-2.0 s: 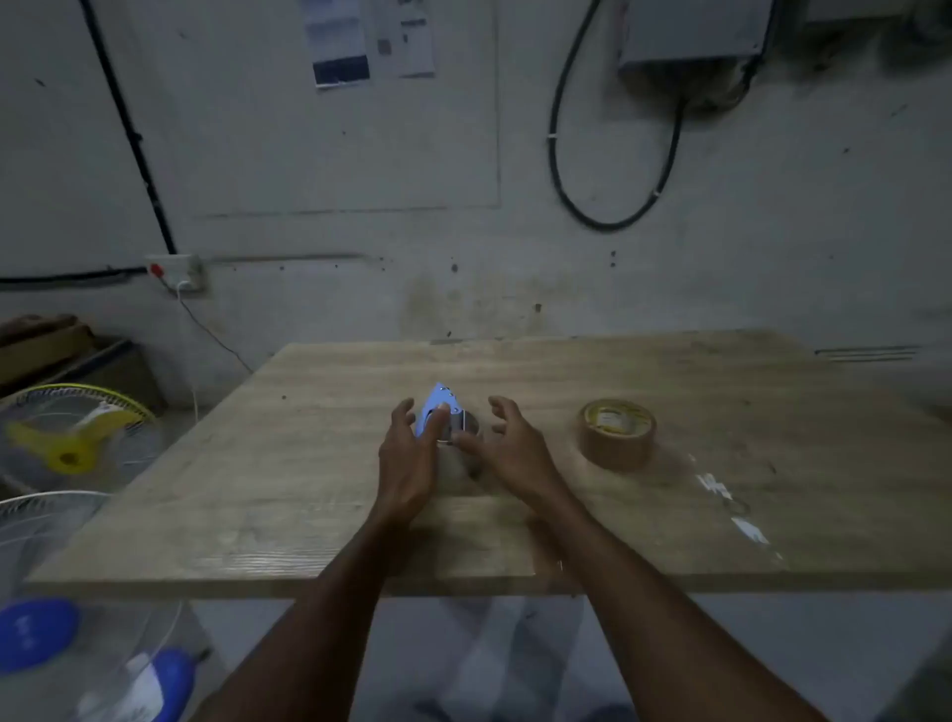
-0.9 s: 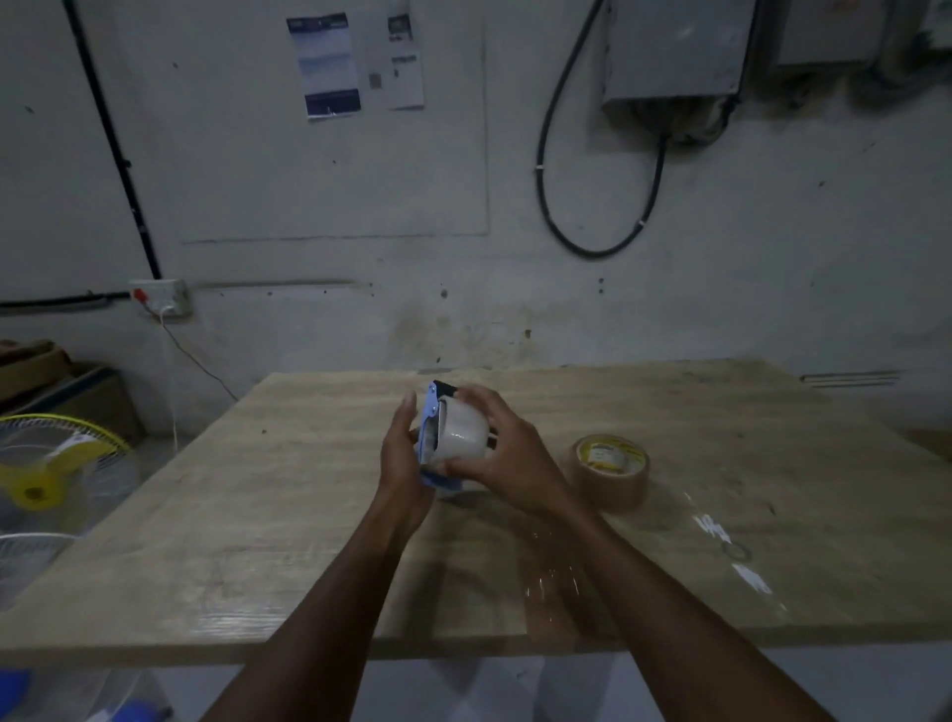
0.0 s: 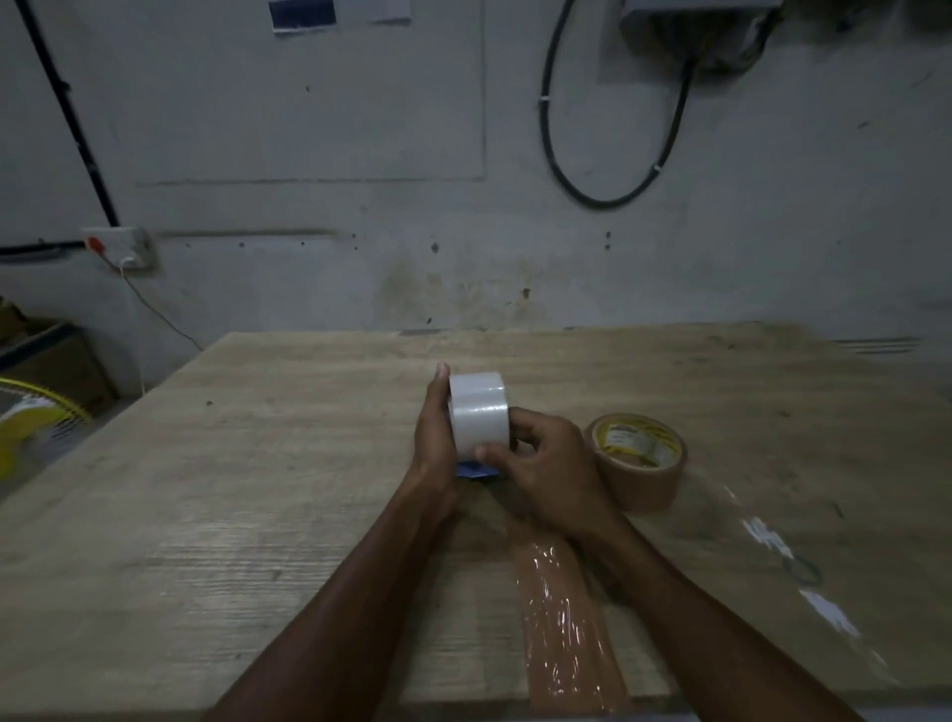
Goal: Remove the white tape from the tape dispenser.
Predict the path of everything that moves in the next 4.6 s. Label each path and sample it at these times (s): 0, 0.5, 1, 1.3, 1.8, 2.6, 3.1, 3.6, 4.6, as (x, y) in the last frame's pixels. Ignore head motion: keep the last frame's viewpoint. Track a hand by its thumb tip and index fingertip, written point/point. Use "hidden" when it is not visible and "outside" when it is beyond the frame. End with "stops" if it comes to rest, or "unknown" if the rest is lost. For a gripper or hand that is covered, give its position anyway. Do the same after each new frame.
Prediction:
blue tape dispenser: (474, 447) (479, 449) (492, 453) (483, 440) (477, 438) (480, 438) (474, 435) (471, 429) (468, 429)
white tape roll: (479, 414) (480, 413) (501, 411) (484, 398) (472, 395) (481, 396) (486, 394) (496, 392) (502, 391)
left hand: (450, 369)/(491, 396) (446, 370)/(493, 391) (463, 372)/(497, 384) (455, 375)/(482, 384) (445, 378)/(480, 388) (450, 378)/(485, 384) (443, 372)/(483, 383) (443, 374)/(478, 387) (438, 374)/(472, 383)
right hand: (480, 446)/(478, 410) (477, 442)/(481, 409) (500, 401)/(504, 417) (484, 362)/(487, 387) (490, 384)/(489, 384) (475, 416)/(491, 348) (487, 395)/(496, 353) (504, 379)/(502, 354) (509, 375)/(508, 353)

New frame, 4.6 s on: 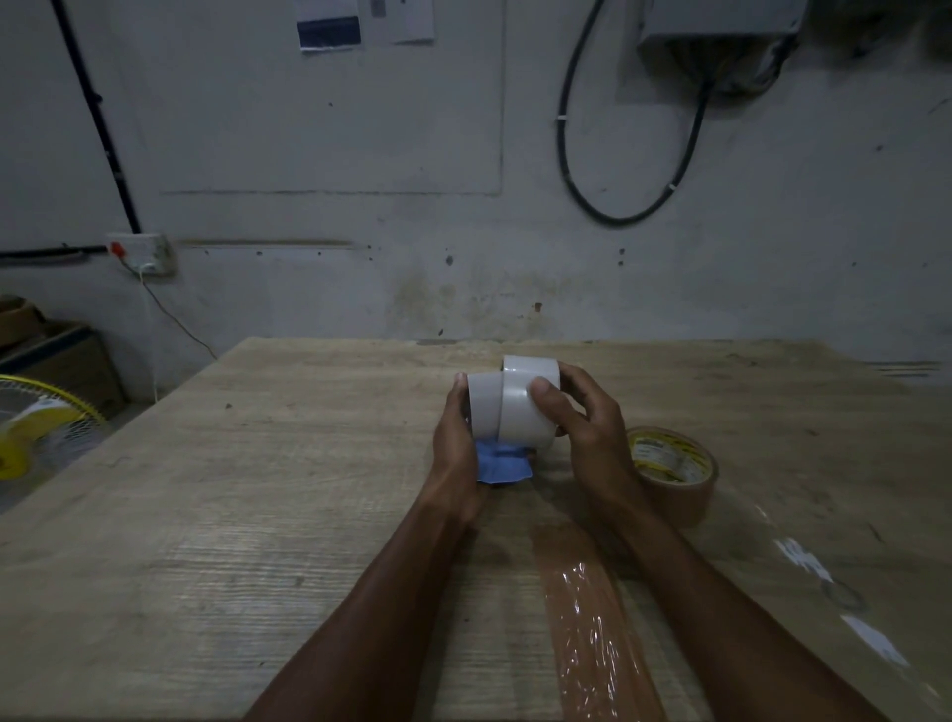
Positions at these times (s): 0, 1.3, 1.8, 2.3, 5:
blue tape dispenser: (494, 438) (476, 422) (480, 422) (482, 422) hidden
white tape roll: (530, 400) (547, 381) (550, 375) (558, 373) (810, 376)
left hand: (465, 381)/(499, 391) (460, 373)/(490, 386) (470, 379)/(499, 394) (489, 371)/(506, 392) unknown
right hand: (540, 383)/(535, 362) (575, 355)/(565, 341) (584, 363)/(549, 363) (599, 356)/(552, 367) (828, 370)/(808, 377)

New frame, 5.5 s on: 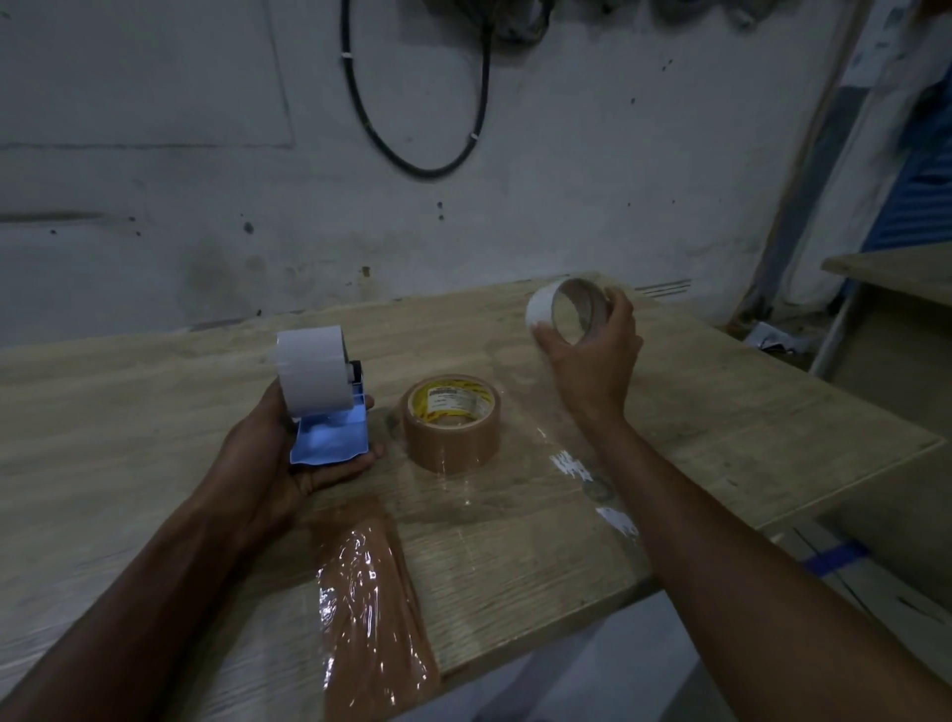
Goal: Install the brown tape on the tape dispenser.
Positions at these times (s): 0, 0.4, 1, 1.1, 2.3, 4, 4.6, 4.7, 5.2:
blue tape dispenser: (323, 397) (325, 397) (327, 398) (326, 399) (324, 398) (276, 398) (295, 410) (294, 410) (291, 425)
white tape roll: (567, 311) (564, 328) (561, 346) (560, 347) (544, 356) stops
brown tape roll: (451, 421) (451, 421) (451, 421) (451, 421) (439, 421) (355, 339) (316, 364) (316, 364) (294, 385)
left hand: (325, 401)/(351, 403) (325, 367)/(351, 380) (293, 387)/(339, 394) (295, 390)/(339, 387) (312, 375)/(368, 380) (209, 361)/(293, 362) (240, 359)/(286, 362) (240, 351)/(283, 360) (251, 351)/(293, 357)
right hand: (539, 323)/(608, 290) (529, 338)/(598, 302) (530, 350)/(594, 315) (529, 351)/(593, 316) (421, 439)/(441, 354) (374, 331)/(369, 311) (346, 347)/(327, 339) (345, 345)/(325, 338) (325, 374)/(301, 357)

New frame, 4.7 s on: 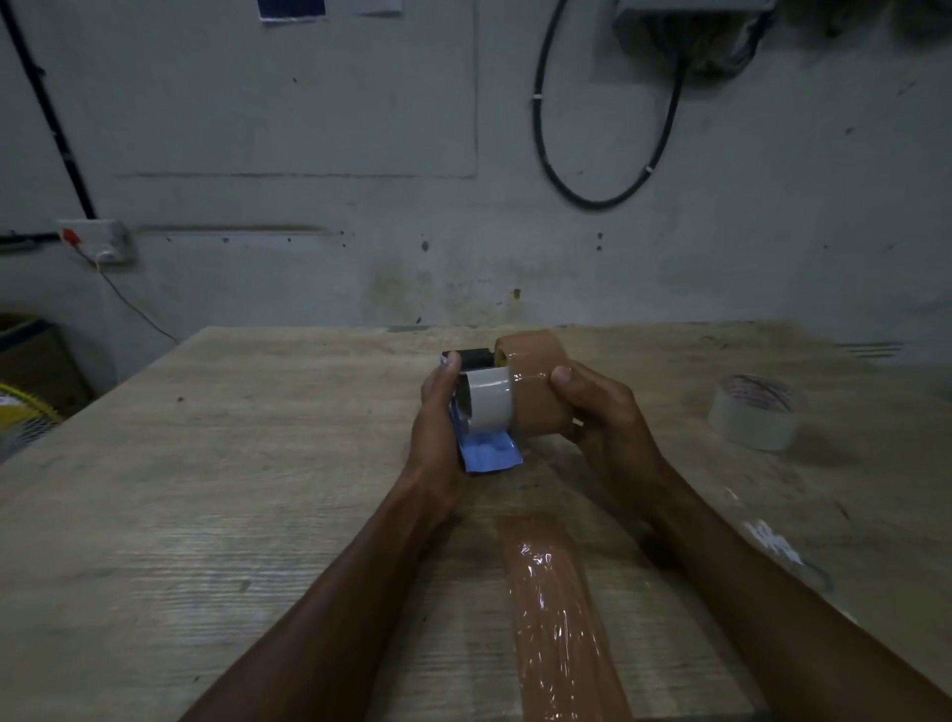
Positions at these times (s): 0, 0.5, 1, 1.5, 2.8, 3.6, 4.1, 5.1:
blue tape dispenser: (483, 417) (482, 430) (480, 432) (477, 437) (486, 424) (499, 423) (498, 423) (508, 420)
brown tape roll: (535, 383) (515, 399) (500, 396) (506, 403) (512, 405) (531, 421) stops
left hand: (456, 359)/(477, 371) (470, 361)/(486, 369) (459, 369)/(475, 367) (465, 372)/(472, 369) (527, 397)/(514, 373) (536, 427)/(520, 372) (538, 428)/(519, 373) (547, 426)/(520, 369)
right hand: (557, 369)/(528, 359) (533, 392)/(507, 372) (519, 395)/(517, 378) (528, 389)/(506, 387) (536, 384)/(530, 398) (553, 382)/(556, 353) (554, 383)/(556, 368) (560, 377)/(561, 378)

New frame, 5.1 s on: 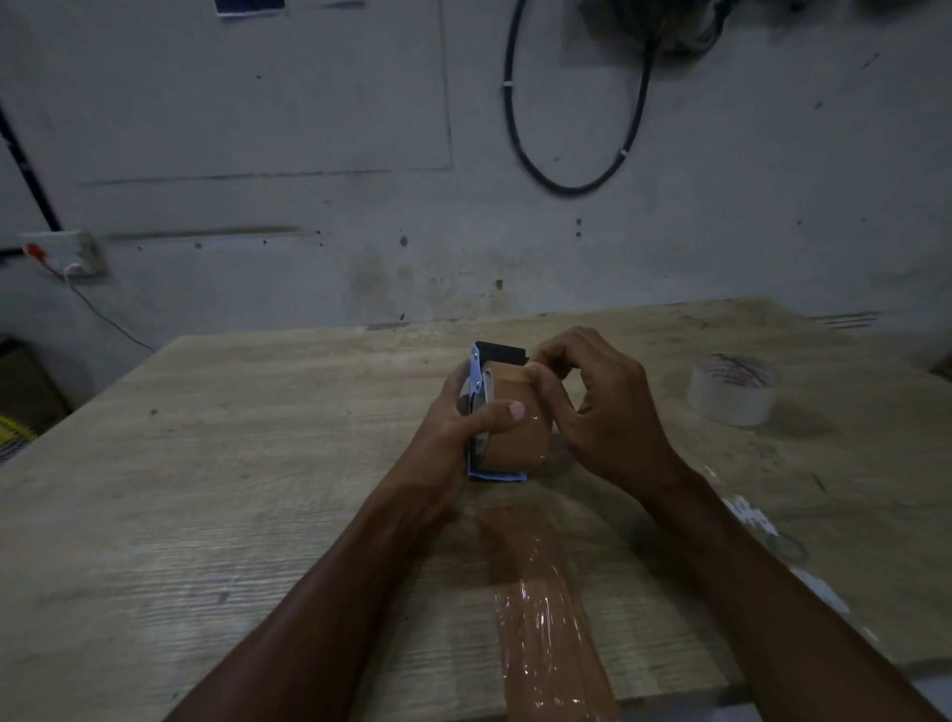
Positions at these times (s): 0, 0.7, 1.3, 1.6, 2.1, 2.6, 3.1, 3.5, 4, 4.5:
blue tape dispenser: (485, 412) (497, 415) (481, 424) (482, 420) (472, 416) (472, 416) (461, 417) stops
brown tape roll: (515, 417) (524, 439) (505, 446) (506, 445) (509, 440) (504, 444) (493, 454) (499, 455) stops
left hand: (522, 416)/(496, 361) (524, 396)/(511, 377) (507, 388)/(505, 390) (502, 389)/(498, 383) (504, 391)/(483, 367) (503, 396)/(483, 362) (508, 391)/(502, 384) (504, 386)/(504, 384) (503, 385)/(489, 372) (499, 392)/(490, 369)
right hand: (532, 366)/(534, 368) (538, 348)/(537, 357) (520, 347)/(510, 347) (511, 329)/(505, 368) (512, 348)/(506, 362) (534, 348)/(528, 359) (513, 365)/(505, 379) (518, 341)/(504, 373) (513, 366)/(508, 387) (507, 356)/(505, 368)

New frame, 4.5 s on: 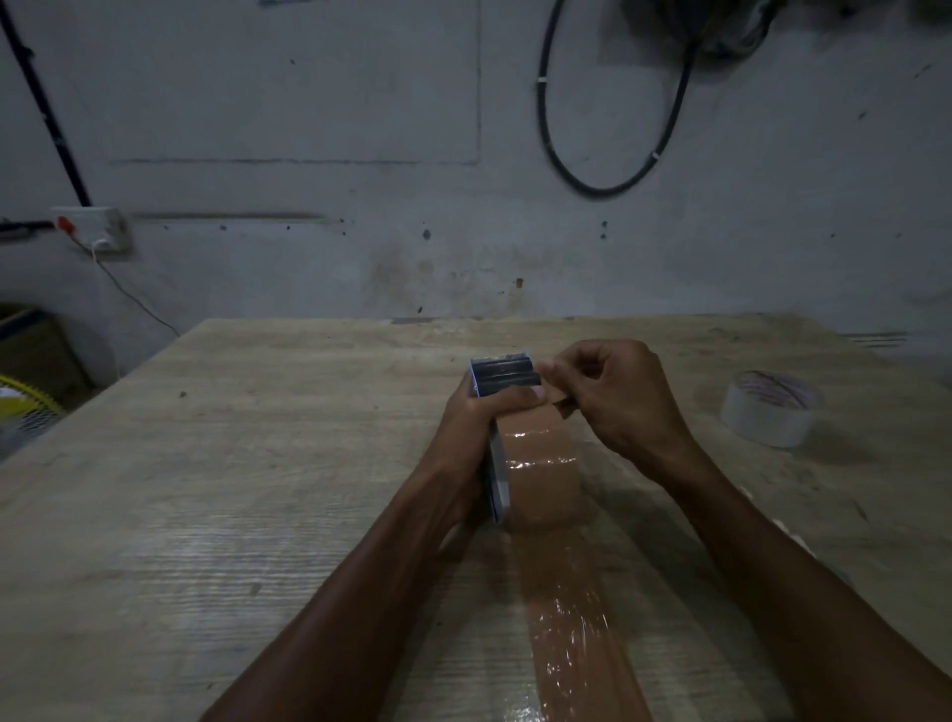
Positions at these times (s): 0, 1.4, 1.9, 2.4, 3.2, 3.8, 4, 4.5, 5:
blue tape dispenser: (500, 424) (502, 431) (497, 430) (502, 434) (507, 435) (501, 432) (502, 434) (495, 438) (482, 402)
brown tape roll: (537, 464) (547, 468) (545, 467) (551, 473) (550, 477) (542, 469) (543, 470) (534, 469) (548, 408)
left hand: (539, 400)/(526, 374) (546, 400)/(528, 374) (543, 399)/(528, 370) (549, 402)/(537, 372) (557, 403)/(538, 371) (545, 391)/(539, 379) (546, 392)/(541, 378) (535, 389)/(533, 388) (470, 358)/(493, 378)
right hand: (546, 362)/(543, 374) (538, 368)/(536, 360) (546, 356)/(534, 358) (541, 340)/(530, 343) (520, 324)/(504, 329) (514, 327)/(503, 331) (508, 326)/(511, 322) (504, 232)/(519, 237) (490, 490)/(488, 479)

